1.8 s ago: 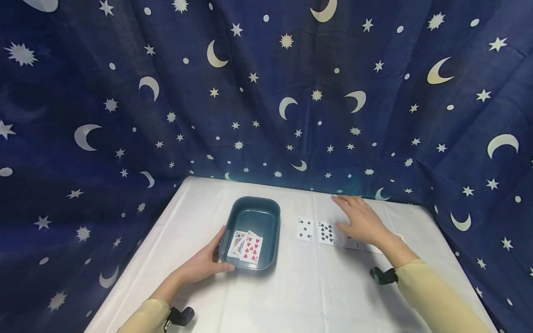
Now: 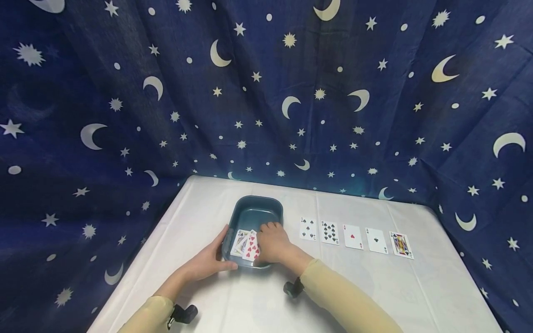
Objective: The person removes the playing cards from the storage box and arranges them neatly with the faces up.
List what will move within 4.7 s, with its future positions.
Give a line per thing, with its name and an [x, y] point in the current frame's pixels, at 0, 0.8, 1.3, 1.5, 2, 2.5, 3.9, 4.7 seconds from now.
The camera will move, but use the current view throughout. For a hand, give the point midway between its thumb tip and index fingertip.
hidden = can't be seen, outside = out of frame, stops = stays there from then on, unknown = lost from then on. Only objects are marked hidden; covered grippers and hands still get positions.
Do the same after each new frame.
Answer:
nine of hearts card: [254, 246] [254, 246] [252, 247] [252, 247] [251, 249] [251, 250] [266, 225] [311, 245]
right hand: [259, 253] [259, 249] [258, 248] [257, 249] [256, 253] [254, 251] [271, 228] [315, 248]

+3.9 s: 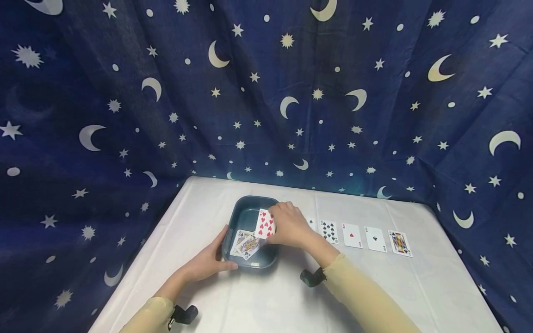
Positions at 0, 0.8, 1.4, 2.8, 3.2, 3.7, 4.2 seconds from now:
nine of hearts card: [266, 225] [310, 244] [307, 259] stops
right hand: [270, 228] [314, 247] [312, 263] [311, 262] [306, 242] [268, 236] [255, 250]

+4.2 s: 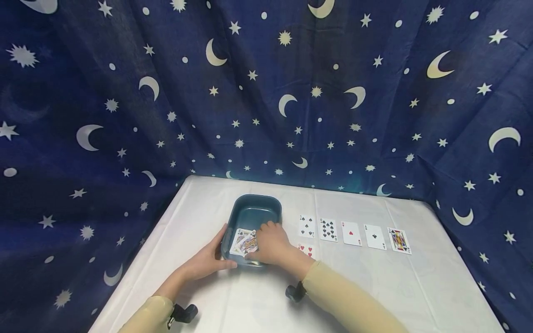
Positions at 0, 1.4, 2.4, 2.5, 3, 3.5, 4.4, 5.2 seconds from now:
black queen card: [251, 244] [251, 246] [252, 232] [256, 229] [301, 222] [328, 240] [332, 262] [331, 262]
right hand: [254, 249] [256, 249] [257, 236] [261, 233] [306, 224] [333, 242] [336, 265] [335, 265]

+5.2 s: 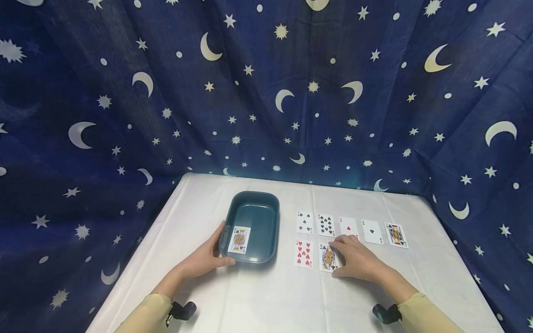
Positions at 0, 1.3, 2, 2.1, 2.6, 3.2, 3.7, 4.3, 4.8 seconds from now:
king of spades card: [239, 240] [239, 240] [238, 240] [239, 240] [238, 240] [242, 230] [270, 220] [343, 240] [358, 260]
right hand: [333, 261] [251, 233] [243, 243] [243, 243] [242, 243] [247, 232] [275, 222] [348, 241] [362, 262]

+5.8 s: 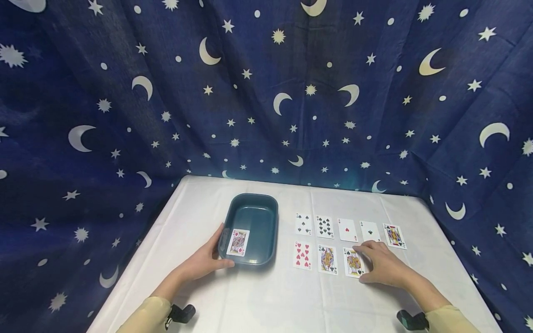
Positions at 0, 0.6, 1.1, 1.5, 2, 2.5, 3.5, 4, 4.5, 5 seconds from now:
king of diamonds card: [238, 242] [238, 242] [238, 242] [238, 242] [237, 242] [238, 242] [237, 242] [240, 236] [275, 225] [345, 239]
right hand: [358, 267] [357, 264] [322, 234] [268, 232] [243, 244] [242, 246] [242, 246] [245, 238] [280, 226] [350, 242]

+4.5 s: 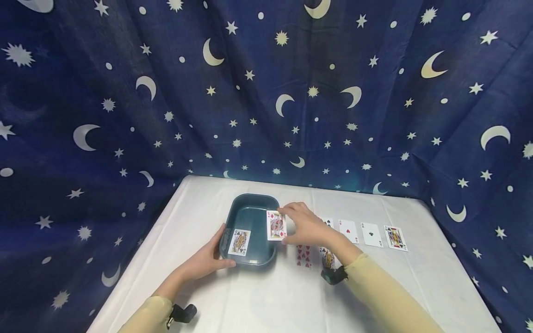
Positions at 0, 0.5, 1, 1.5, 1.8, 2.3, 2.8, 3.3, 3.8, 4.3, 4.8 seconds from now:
king of diamonds card: [277, 226] [346, 240] [380, 264] [382, 267] stops
right hand: [281, 226] [351, 243] [387, 269] [388, 272] [389, 272] [388, 272] [387, 271] [345, 239] [267, 233] [248, 240] [247, 245]

